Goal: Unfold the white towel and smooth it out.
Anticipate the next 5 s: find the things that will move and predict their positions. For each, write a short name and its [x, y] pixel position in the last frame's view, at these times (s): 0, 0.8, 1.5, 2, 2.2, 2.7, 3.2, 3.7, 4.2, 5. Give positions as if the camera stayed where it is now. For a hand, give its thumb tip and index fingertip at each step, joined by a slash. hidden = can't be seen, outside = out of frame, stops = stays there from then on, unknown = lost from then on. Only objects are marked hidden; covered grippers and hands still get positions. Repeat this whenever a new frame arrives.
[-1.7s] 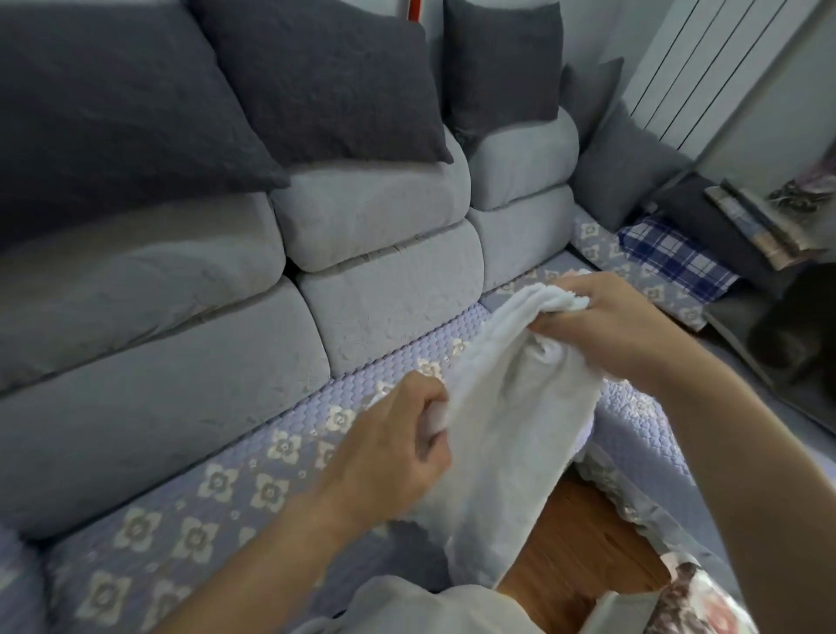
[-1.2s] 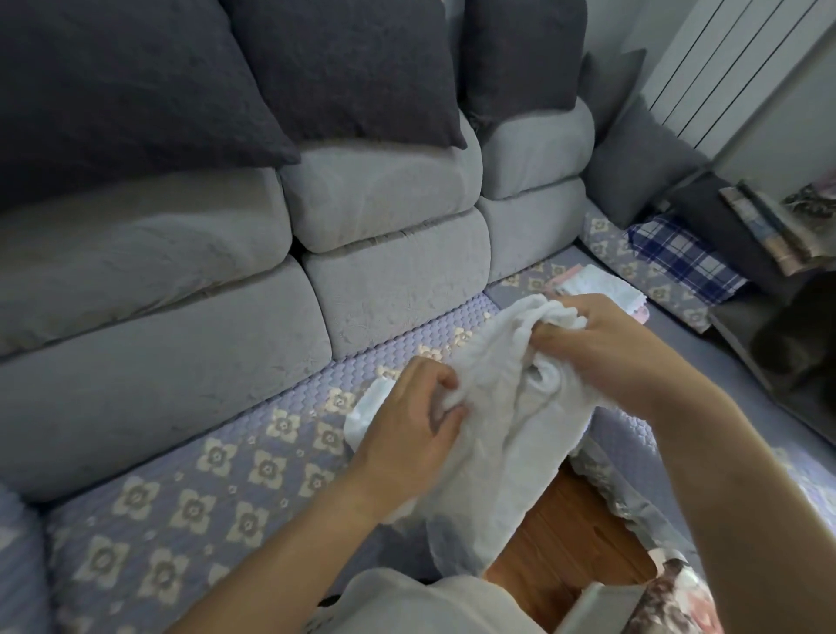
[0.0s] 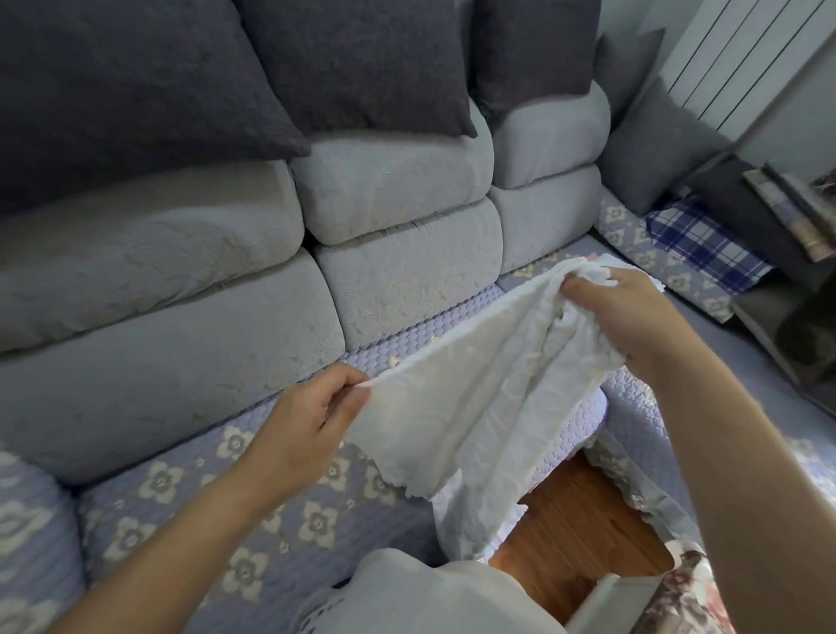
white floral embossed towel: [490, 405] [492, 410] [472, 394] [471, 391] [452, 394] [453, 393] [453, 393] [476, 407] [476, 407] [487, 405]
left hand: [369, 387]/[373, 400] [433, 431]/[456, 442] [498, 471]/[480, 474] [374, 398]/[342, 411] [360, 381]/[320, 392] [371, 378]/[318, 394] [352, 358]/[293, 364] [375, 423]/[336, 419] [467, 495]/[450, 495] [404, 431]/[411, 422]
right hand: [559, 277]/[552, 290] [523, 291]/[521, 307] [521, 273]/[515, 285] [548, 263]/[546, 281] [538, 262]/[539, 280] [544, 270]/[545, 280] [557, 278]/[556, 288] [564, 286]/[563, 293] [557, 284]/[554, 293] [541, 299]/[546, 326]

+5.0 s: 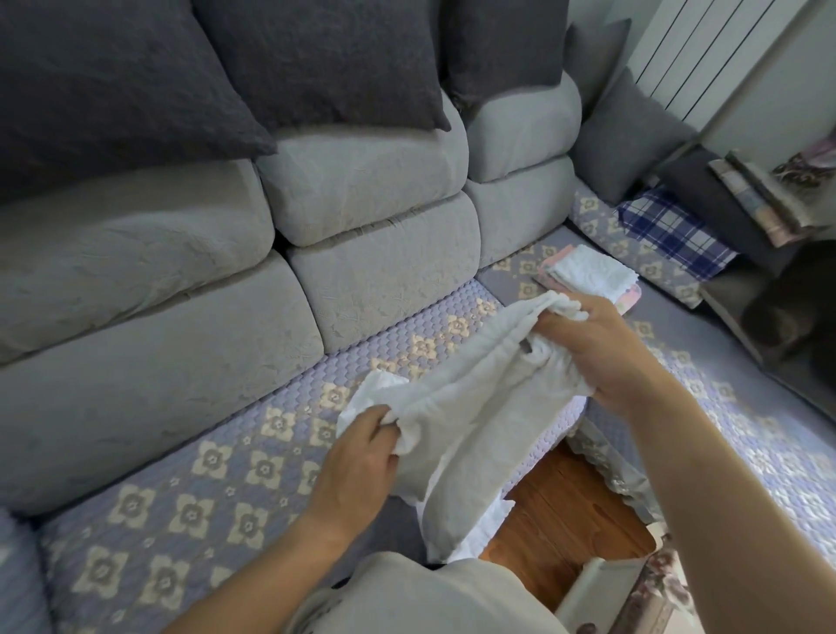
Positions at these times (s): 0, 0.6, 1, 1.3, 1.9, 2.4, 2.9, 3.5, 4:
white floral embossed towel: [473, 416] [442, 407] [435, 419] [440, 427] [434, 445] [419, 480] [463, 466] [670, 108] [490, 342]
left hand: [388, 445]/[395, 434] [317, 380]/[323, 360] [326, 397]/[297, 386] [301, 377]/[295, 430] [293, 391]/[265, 403] [225, 413]/[239, 404] [349, 337]/[363, 338] outside [325, 393]/[329, 391]
right hand: [524, 305]/[530, 332] [543, 302]/[547, 317] [545, 317]/[546, 331] [535, 335]/[537, 352] [540, 347]/[543, 361] [524, 451]/[542, 461] [541, 439]/[550, 432] outside [591, 454]/[594, 443]

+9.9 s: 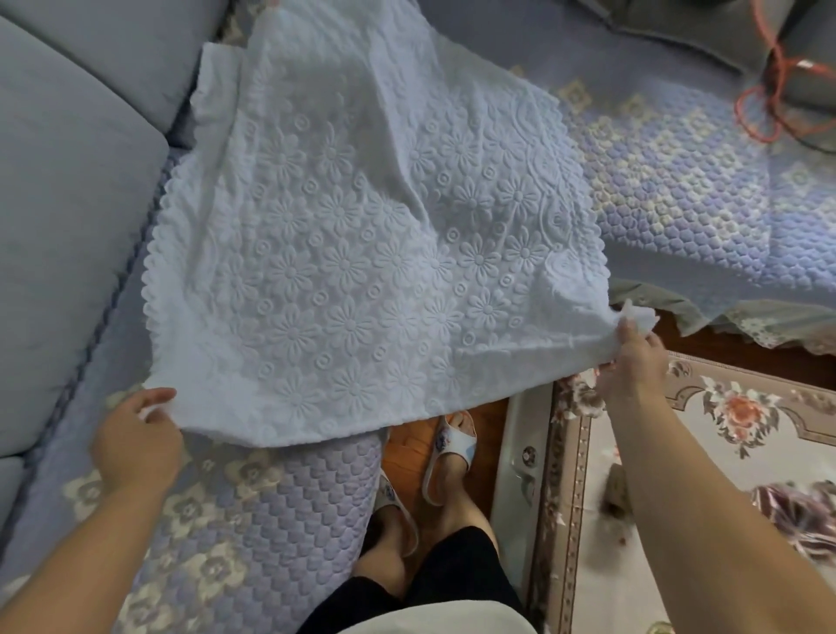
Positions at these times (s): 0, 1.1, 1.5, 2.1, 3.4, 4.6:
white floral embossed towel: [372, 235] [313, 201] [310, 202] [302, 200] [307, 210] [303, 213]
left hand: [155, 417]/[177, 395] [247, 357]/[282, 339] [251, 343]/[278, 345] [259, 344]/[276, 337] [219, 353]/[204, 347] [211, 334]/[214, 332]
right hand: [617, 312]/[621, 314] [263, 364]/[275, 336] [298, 335]/[282, 328] [274, 345]/[257, 334] [284, 324]/[275, 319] [275, 339]/[263, 333]

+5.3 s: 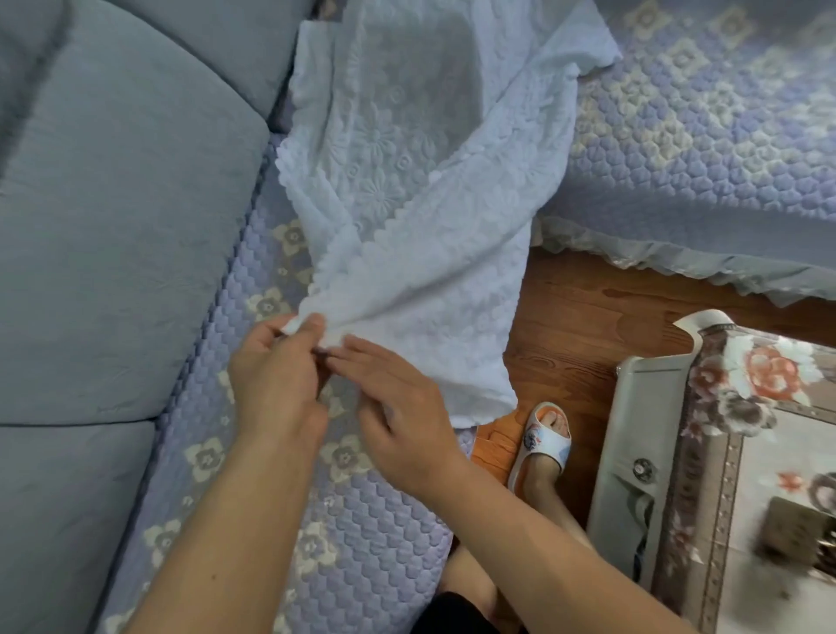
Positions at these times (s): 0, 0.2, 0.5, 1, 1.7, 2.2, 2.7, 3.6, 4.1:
white floral embossed towel: [431, 190] [436, 187] [435, 171] [429, 169] [426, 213] [416, 210] [414, 216] stops
left hand: [324, 318]/[313, 314] [318, 281]/[309, 271] [301, 230]/[308, 211] [198, 233]/[204, 213] [210, 424]/[209, 412] [215, 429]/[219, 418] [214, 434]/[217, 419] [200, 436]/[204, 420] [191, 442]/[194, 429]
right hand: [370, 386]/[337, 353] [479, 405]/[507, 392] [474, 391]/[483, 377] [543, 381]/[555, 376] [657, 389]/[647, 378] [631, 370]/[623, 347] [676, 378]/[667, 370] [659, 378]/[653, 364] [716, 397]/[697, 375]

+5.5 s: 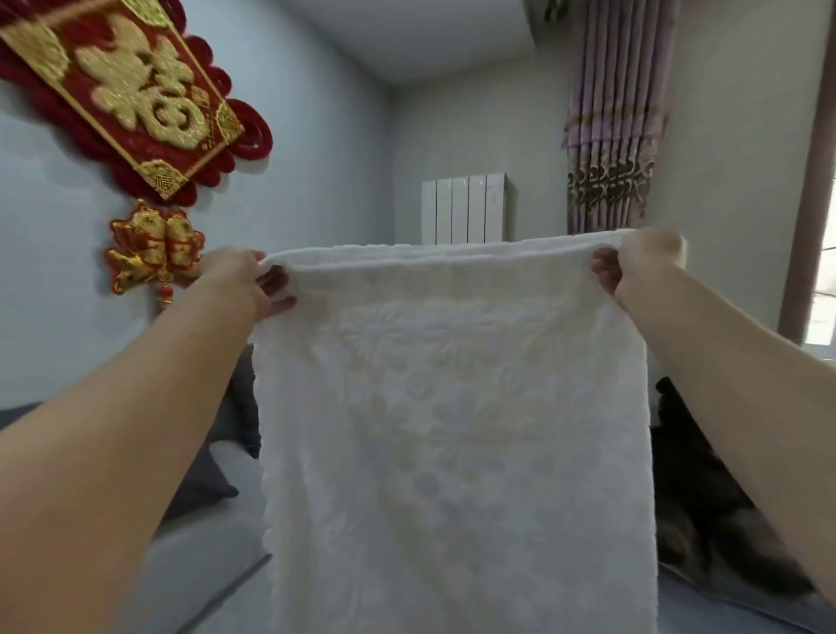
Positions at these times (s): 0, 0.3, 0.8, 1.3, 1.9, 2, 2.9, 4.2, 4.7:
white floral embossed towel: [457, 451] [463, 463] [461, 413] outside outside outside outside outside outside
left hand: [249, 270]/[269, 254] [314, 332]/[327, 320] [269, 276]/[278, 258] outside outside unknown
right hand: [637, 255]/[611, 245] [599, 334]/[586, 333] [646, 288]/[624, 279] outside unknown

